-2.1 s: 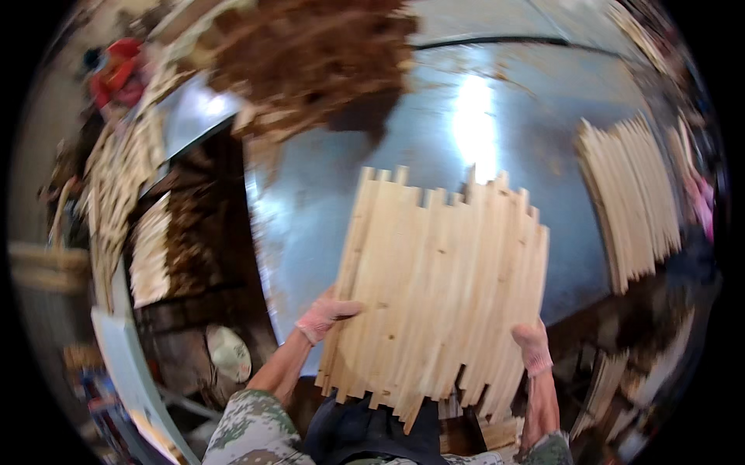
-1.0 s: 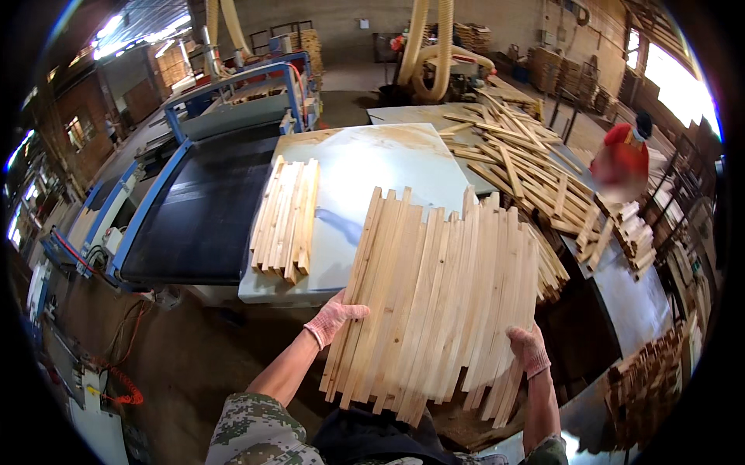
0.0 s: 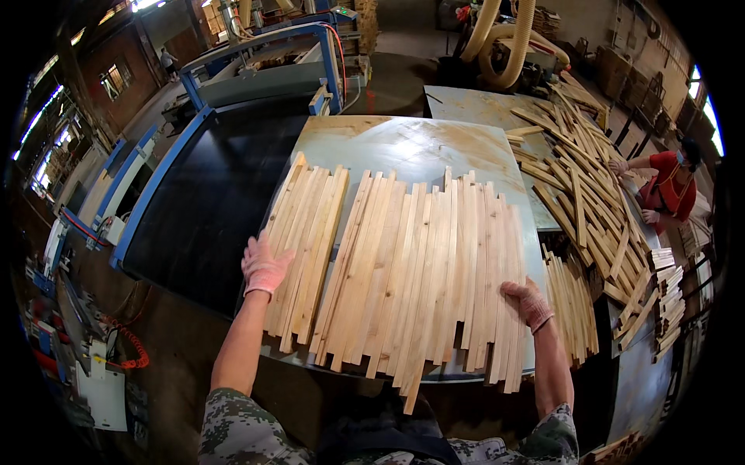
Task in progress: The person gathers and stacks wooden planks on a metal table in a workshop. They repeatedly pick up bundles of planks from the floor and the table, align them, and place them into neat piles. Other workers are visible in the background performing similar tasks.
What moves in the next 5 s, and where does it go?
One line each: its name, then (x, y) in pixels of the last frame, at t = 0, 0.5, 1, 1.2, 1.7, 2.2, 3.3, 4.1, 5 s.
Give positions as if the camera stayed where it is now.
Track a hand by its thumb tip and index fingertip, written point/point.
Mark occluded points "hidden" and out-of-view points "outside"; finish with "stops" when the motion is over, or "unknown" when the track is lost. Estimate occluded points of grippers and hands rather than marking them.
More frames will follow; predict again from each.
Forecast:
wide bundle of pale wooden slats: (421, 277) (289, 251) (180, 218) (174, 213) (203, 219) (196, 230) hidden hidden hidden
small bundle of pale wooden slats: (303, 248) (223, 233) (154, 214) (146, 206) (157, 193) hidden hidden hidden hidden
left hand: (291, 251)/(265, 230) (222, 240)/(207, 228) (166, 223)/(157, 218) (161, 221)/(151, 217) (165, 212)/(165, 205) (332, 328)/(350, 321) (545, 424)/(544, 415) (584, 378)/(579, 380) (650, 305)/(644, 292)
right hand: (506, 285)/(508, 274) (399, 263)/(406, 255) (244, 234)/(257, 228) (225, 227)/(238, 223) (212, 245)/(229, 242) (350, 418)/(347, 418) outside (607, 411)/(600, 412) (649, 359)/(652, 364)

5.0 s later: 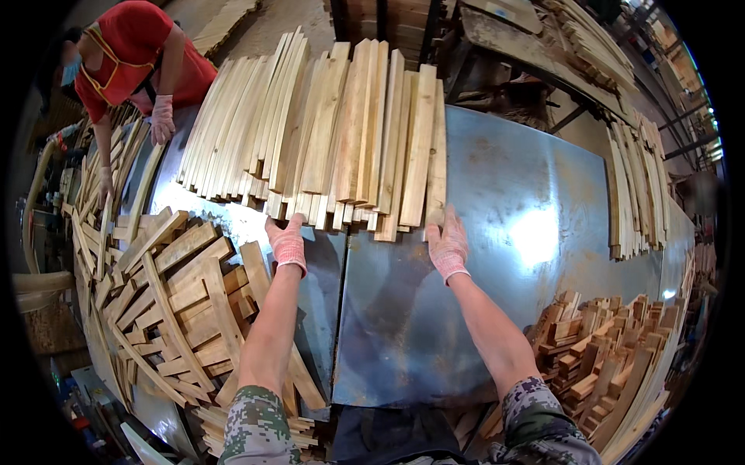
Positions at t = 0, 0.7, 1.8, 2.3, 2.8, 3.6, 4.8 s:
bundle of curved pale slats: (367, 142) (363, 141) (371, 145) (378, 164) (423, 293) (416, 343) (417, 346)
left hand: (298, 214)/(270, 213) (310, 221)/(285, 220) (320, 168)/(295, 162) (325, 193)/(302, 182) (361, 345)/(346, 320) (364, 383)/(345, 364) (393, 393)/(376, 373)
right hand: (431, 226)/(453, 206) (428, 206)/(446, 188) (432, 182)/(448, 179) (423, 218)/(428, 209) (451, 369)/(457, 351) (446, 394)/(468, 372) (424, 382)/(454, 360)

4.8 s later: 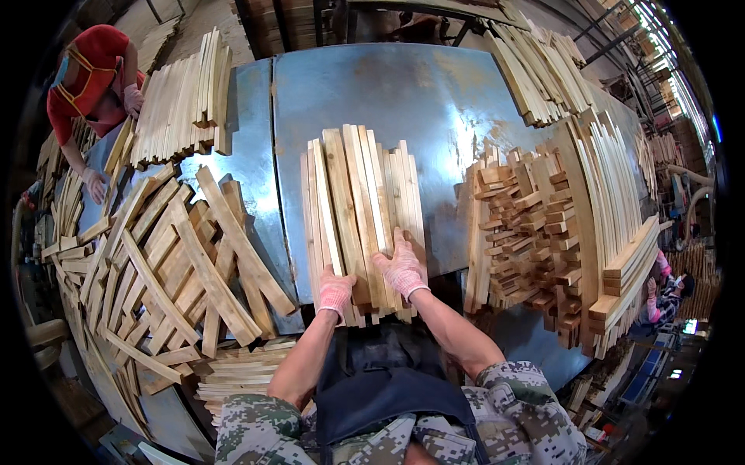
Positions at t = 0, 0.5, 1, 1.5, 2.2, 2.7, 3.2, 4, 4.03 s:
few long curved slats: (329, 215) (346, 213) (339, 215) (378, 184) (608, 211) (615, 232) hidden hidden hidden
few yellowish wooden slats: (367, 209) (374, 210) (372, 216) (382, 220) (370, 216) (361, 214) (352, 251) (254, 386) (254, 386)
left hand: (354, 277)/(335, 265) (361, 276)/(337, 259) (366, 267)/(335, 246) (383, 253)/(383, 232) (623, 249)/(615, 221) (398, 258)/(348, 230) (371, 288)/(327, 263) (268, 390)/(254, 408) (266, 389)/(253, 407)
right hand: (377, 254)/(400, 230) (376, 246)/(398, 227) (392, 241)/(400, 236) (410, 279)/(410, 269) (446, 303)/(442, 291) (429, 306)/(427, 293) (443, 306)/(437, 293) (357, 328)/(354, 311) (355, 329)/(352, 312)

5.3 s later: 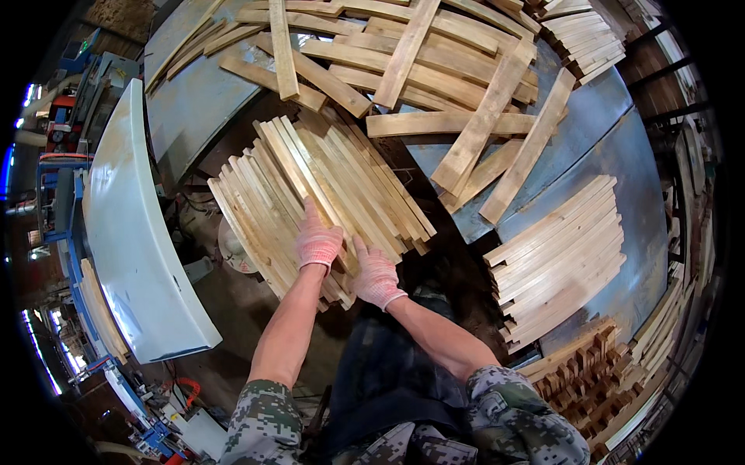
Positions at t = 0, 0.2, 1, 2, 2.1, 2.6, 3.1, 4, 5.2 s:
bundle of curved pale slats: (559, 262) (559, 262) (559, 262) (538, 290) (528, 289) (251, 350) (171, 345) (108, 311) (102, 318)
left hand: (335, 230)/(304, 198) (327, 235)/(304, 210) (462, 237)/(458, 220) (524, 287)/(521, 251) (512, 301)/(509, 260) (241, 380)/(217, 338) (165, 352)/(166, 337) (112, 307)/(106, 303) (114, 315)/(108, 303)
right hand: (349, 281)/(359, 236) (348, 285)/(355, 243) (552, 292)/(552, 285) (569, 306)/(558, 297) (566, 310)/(554, 302) (356, 317)/(388, 320) (179, 312)/(198, 302) (113, 297)/(114, 276) (104, 289)/(97, 275)

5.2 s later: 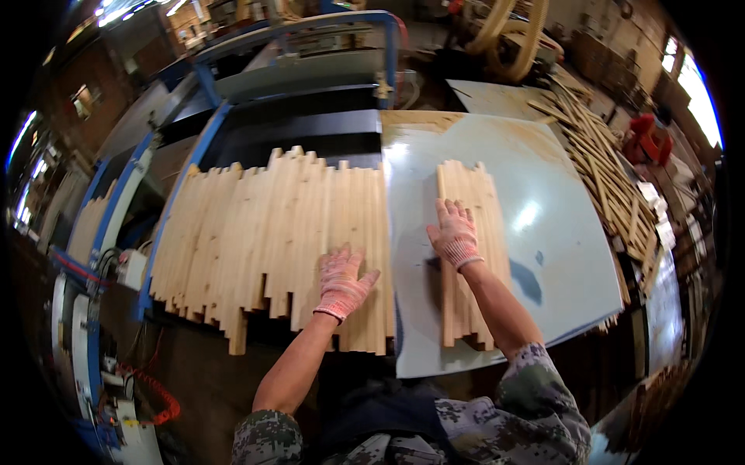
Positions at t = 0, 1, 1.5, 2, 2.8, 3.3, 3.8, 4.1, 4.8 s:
bundle of curved pale slats: (355, 256) (335, 266) (335, 266) hidden hidden hidden hidden hidden hidden
narrow bundle of pale slats: (471, 250) (448, 265) (472, 260) (471, 275) (450, 235) (471, 228) (458, 242) (507, 248) (507, 248)
single wooden slat: hidden (386, 247) (443, 256) hidden hidden hidden hidden hidden hidden
left hand: (375, 272)/(360, 248) (137, 274)/(121, 260) (218, 291)/(229, 268) (350, 328)/(362, 306) (412, 263)/(423, 244) (448, 253)/(443, 233) (447, 241)/(432, 219) (560, 262)/(563, 246) (648, 386)/(650, 384)
right hand: (433, 226)/(441, 201) (410, 318)/(420, 289) (443, 332)/(473, 314) (407, 392)/(443, 384) (450, 440)/(453, 437) (418, 447)/(412, 447) (473, 434)/(471, 433) (480, 437)/(478, 438) (577, 447)/(570, 447)

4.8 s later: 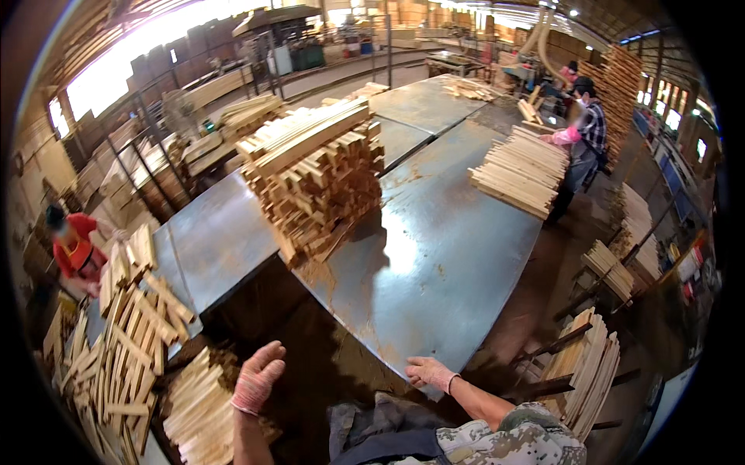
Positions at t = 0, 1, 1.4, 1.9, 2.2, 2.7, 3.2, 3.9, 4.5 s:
large loose bundle of long curved slats: (309, 130) (306, 147) (291, 136) (297, 155) (295, 160) (276, 168) (270, 169) (200, 209) (134, 399)
left hand: (282, 364)/(277, 343) (306, 136)/(306, 140) (281, 131)/(280, 134) (263, 172)/(250, 185) (264, 170)/(256, 179) (231, 178)/(239, 178) (230, 184)/(237, 177) (170, 240)/(165, 226) outside
right hand: (407, 369)/(407, 363) (313, 139)/(336, 152) (295, 124)/(313, 131) (335, 123)/(348, 124) (333, 124)/(352, 131) (320, 166)/(333, 165) (313, 165)/(325, 156) (262, 173)/(268, 166) (152, 301)/(141, 291)

